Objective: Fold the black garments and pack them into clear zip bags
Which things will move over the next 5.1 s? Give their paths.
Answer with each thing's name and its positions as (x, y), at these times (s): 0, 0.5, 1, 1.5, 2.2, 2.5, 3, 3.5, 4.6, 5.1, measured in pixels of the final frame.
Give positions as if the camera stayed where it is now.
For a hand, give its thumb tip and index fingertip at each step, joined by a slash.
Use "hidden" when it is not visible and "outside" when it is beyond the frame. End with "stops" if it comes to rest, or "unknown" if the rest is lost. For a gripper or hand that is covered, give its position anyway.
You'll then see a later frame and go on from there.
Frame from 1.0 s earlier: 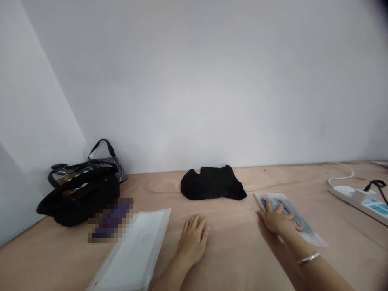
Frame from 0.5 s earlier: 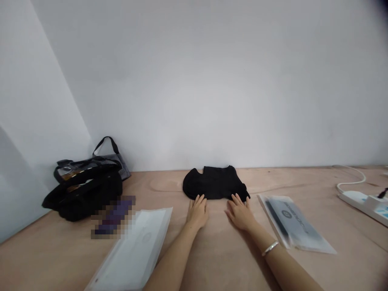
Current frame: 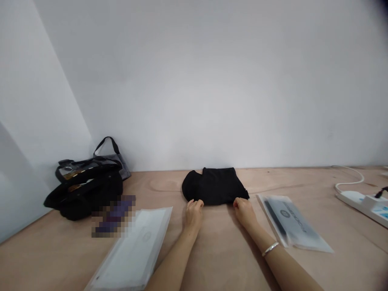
black balaclava: (216, 188) (215, 231) (218, 241) (218, 250) (217, 247) (217, 250) (218, 252) (219, 251) (214, 224) (217, 235)
left hand: (198, 206)/(205, 207) (195, 264)/(208, 263) (215, 246)/(212, 223) (221, 256)/(216, 229) (217, 249)/(211, 224) unknown
right hand: (238, 206)/(233, 206) (259, 273)/(236, 253) (233, 258)/(226, 225) (236, 247)/(229, 225) (230, 257)/(224, 225) (234, 276)/(224, 238) outside/(236, 276) (276, 288)/(253, 276) (215, 228)/(213, 213) unknown

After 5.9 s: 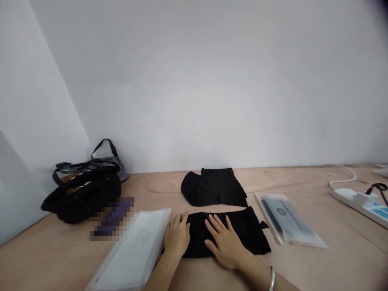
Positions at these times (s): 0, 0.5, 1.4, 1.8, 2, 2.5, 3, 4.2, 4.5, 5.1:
black balaclava: (217, 234) (220, 232) (228, 230) (227, 229) (226, 230) (224, 231) (225, 230) (218, 224) stops
left hand: (186, 223)/(188, 212) (181, 233)/(184, 217) (224, 239)/(228, 225) (231, 250)/(229, 224) (222, 251)/(212, 216) (213, 260)/(196, 221) (209, 266)/(192, 223) (214, 256)/(199, 212) (221, 248)/(215, 209) (215, 243)/(216, 223)
right hand: (208, 239)/(205, 221) (209, 235)/(208, 218) (233, 221)/(228, 209) (231, 219)/(227, 208) (232, 220)/(227, 208) (240, 217)/(234, 209) (245, 219)/(245, 204) (227, 240)/(218, 223) (224, 244)/(220, 215) (229, 245)/(219, 223)

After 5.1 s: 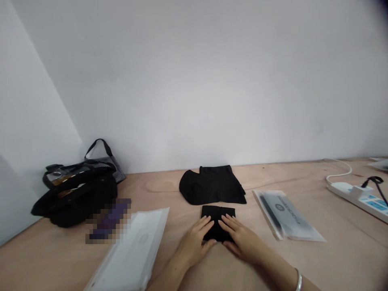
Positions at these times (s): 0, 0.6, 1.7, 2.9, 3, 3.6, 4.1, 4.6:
black balaclava: (218, 224) (217, 232) (218, 236) (229, 229) (229, 228) (227, 231) (230, 236) (225, 258)
clear zip bag with logo: (132, 248) (132, 248) (132, 248) (162, 248) (182, 248) (196, 244) (196, 243) (208, 226)
left hand: (214, 242)/(215, 222) (206, 228)/(204, 212) (212, 234)/(213, 217) (184, 224)/(184, 225) (199, 225)/(200, 227) (207, 222)/(211, 225) (208, 220)/(211, 222) (226, 230)/(228, 232)
right hand: (228, 243)/(217, 222) (229, 220)/(225, 210) (222, 238)/(216, 218) (225, 258)/(216, 225) (223, 251)/(216, 225) (222, 236)/(217, 221) (215, 240)/(208, 218) (229, 236)/(230, 232)

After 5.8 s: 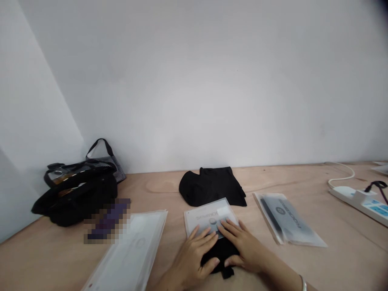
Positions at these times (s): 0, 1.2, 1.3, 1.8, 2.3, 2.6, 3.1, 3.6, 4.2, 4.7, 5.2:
black balaclava: (219, 249) (217, 238) (217, 237) (217, 234) (218, 230) (218, 228) (217, 231) (217, 229) (220, 228) (218, 232) (217, 227)
clear zip bag with logo: (212, 225) (212, 225) (212, 224) (212, 226) (215, 227) (216, 227) (217, 230) (217, 229) (220, 231) (218, 232) (217, 227)
left hand: (218, 264)/(222, 237) (209, 247)/(219, 234) (209, 247)/(218, 233) (214, 246)/(220, 233) (205, 243)/(217, 234) (208, 243)/(220, 235) (197, 259)/(208, 234) (186, 251)/(194, 255) (187, 248)/(193, 251) (217, 242)/(215, 220) (205, 233)/(206, 216)
right hand: (228, 269)/(219, 227) (230, 241)/(223, 235) (230, 242)/(225, 236) (233, 240)/(226, 239) (238, 241)/(235, 242) (231, 243)/(231, 236) (211, 248)/(213, 240) (189, 255)/(192, 256) (254, 247)/(255, 256) (224, 263)/(216, 222) (224, 244)/(210, 232)

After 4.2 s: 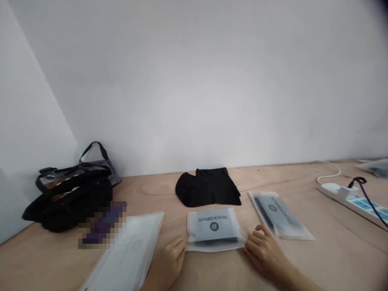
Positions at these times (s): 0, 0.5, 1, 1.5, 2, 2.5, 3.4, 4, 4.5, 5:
black balaclava: (215, 227) (213, 231) (212, 226) (272, 203) hidden hidden hidden hidden hidden hidden
black balaclava: (208, 188) (208, 188) (208, 188) (208, 188) (208, 188) (208, 190) (213, 238) (211, 242) (210, 236) (209, 223)
clear zip bag with logo: (215, 230) (213, 230) (212, 226) (272, 203) (286, 215) stops
left hand: (183, 248)/(189, 251) (212, 241)/(211, 220) (201, 232)/(201, 216) (194, 227)/(197, 215) (205, 226)/(206, 215) (200, 220)/(199, 210) (210, 245)/(206, 223) (201, 289)/(208, 258) (184, 246)/(187, 249) (191, 208)/(193, 205)
right hand: (247, 244)/(248, 252) (219, 260)/(211, 222) (219, 242)/(205, 231) (262, 206)/(252, 190) (230, 217)/(226, 207) (225, 218)/(222, 212) (225, 251)/(219, 221) (237, 284)/(228, 260) (254, 243)/(235, 237) (231, 200)/(226, 201)

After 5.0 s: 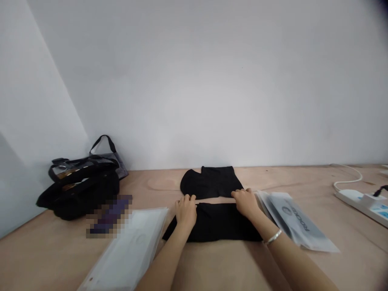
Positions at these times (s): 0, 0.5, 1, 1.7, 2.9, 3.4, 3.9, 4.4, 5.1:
black balaclava: (214, 222) (214, 222) (214, 230) (216, 229) (227, 227) (224, 225) (213, 226) (218, 228) (217, 229)
left hand: (195, 206)/(197, 202) (208, 227)/(203, 211) (205, 234)/(201, 218) (174, 229)/(174, 207) (231, 250)/(225, 219) (206, 266)/(192, 227) (206, 269)/(192, 228) (216, 259)/(209, 215) (221, 255)/(214, 216)
right hand: (238, 200)/(232, 201) (227, 224)/(227, 208) (228, 233)/(229, 213) (195, 235)/(198, 214) (245, 220)/(241, 203) (237, 211)/(237, 190) (204, 237)/(197, 211) (227, 248)/(220, 222) (231, 249)/(218, 223)

